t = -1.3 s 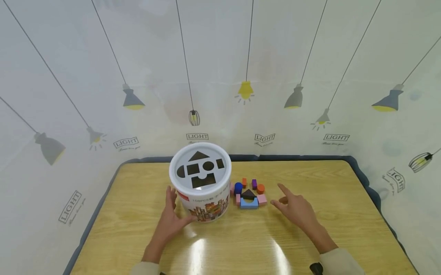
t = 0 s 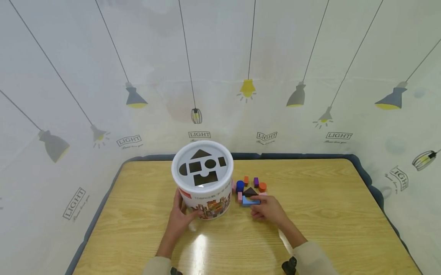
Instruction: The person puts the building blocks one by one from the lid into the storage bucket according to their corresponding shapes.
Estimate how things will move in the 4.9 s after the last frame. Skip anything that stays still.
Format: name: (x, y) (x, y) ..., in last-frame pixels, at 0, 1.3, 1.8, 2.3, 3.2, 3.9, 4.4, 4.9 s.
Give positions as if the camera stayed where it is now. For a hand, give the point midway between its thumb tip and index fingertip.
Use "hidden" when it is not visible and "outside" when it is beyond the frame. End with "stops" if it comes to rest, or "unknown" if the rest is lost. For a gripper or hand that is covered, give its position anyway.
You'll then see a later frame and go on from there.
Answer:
light blue arch block: (251, 201) (250, 199) (251, 185) (251, 174) (236, 167) (216, 170) (208, 172) (203, 173)
right hand: (250, 200) (249, 197) (250, 184) (251, 173) (235, 167) (218, 170) (209, 171) (204, 172)

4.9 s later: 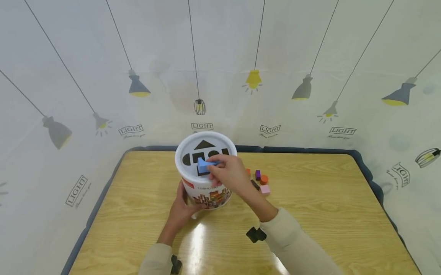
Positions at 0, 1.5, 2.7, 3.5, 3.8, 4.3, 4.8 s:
right hand: (207, 164) (227, 156) (254, 166) (257, 176) (258, 178) (259, 182) (258, 185)

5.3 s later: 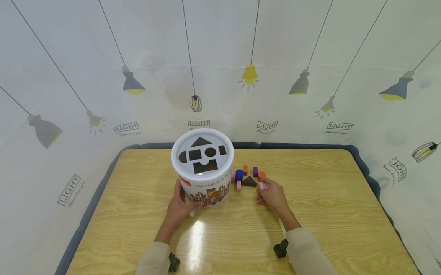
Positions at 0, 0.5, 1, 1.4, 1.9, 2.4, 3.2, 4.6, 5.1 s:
pink cube block: (263, 186) (266, 180) (265, 170) (264, 160) (264, 151) (254, 145) (231, 144) (210, 147) (202, 148)
right hand: (256, 182) (260, 176) (258, 167) (257, 159) (256, 149) (246, 145) (225, 146) (207, 147) (199, 148)

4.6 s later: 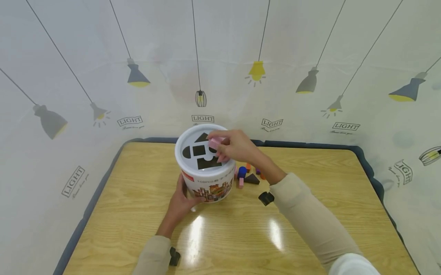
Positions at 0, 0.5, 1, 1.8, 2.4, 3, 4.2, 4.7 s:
pink cube block: (215, 144) (206, 145) (200, 148) hidden hidden hidden hidden hidden
right hand: (212, 143) (204, 144) (199, 147) (200, 149) (216, 134) (235, 129) (248, 153) (259, 160)

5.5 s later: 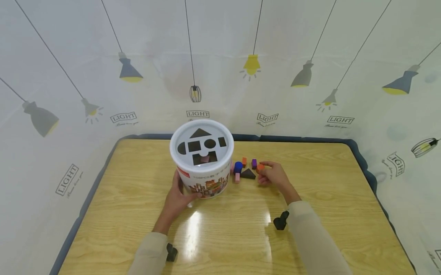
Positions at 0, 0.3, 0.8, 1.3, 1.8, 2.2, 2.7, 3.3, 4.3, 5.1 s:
orange cylinder block: (260, 167) (261, 167) (262, 165) (262, 159) (258, 150) (255, 141) (249, 135) (240, 131) (227, 130) (218, 132)
right hand: (258, 165) (258, 166) (259, 164) (259, 158) (255, 149) (250, 143) (244, 136) (236, 132) (224, 132) (215, 135)

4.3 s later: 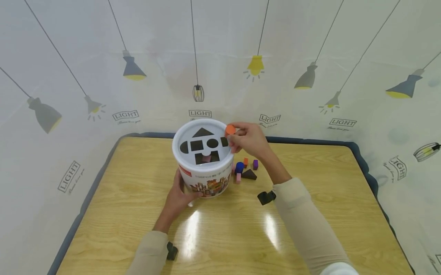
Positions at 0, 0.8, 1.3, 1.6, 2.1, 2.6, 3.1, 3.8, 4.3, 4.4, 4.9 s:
orange cylinder block: (230, 130) (221, 132) (214, 135) (212, 138) hidden hidden hidden hidden hidden hidden hidden
right hand: (227, 132) (218, 135) (213, 137) (211, 139) (213, 138) (224, 131) (237, 129) (244, 138) (247, 148) (248, 151) (249, 161)

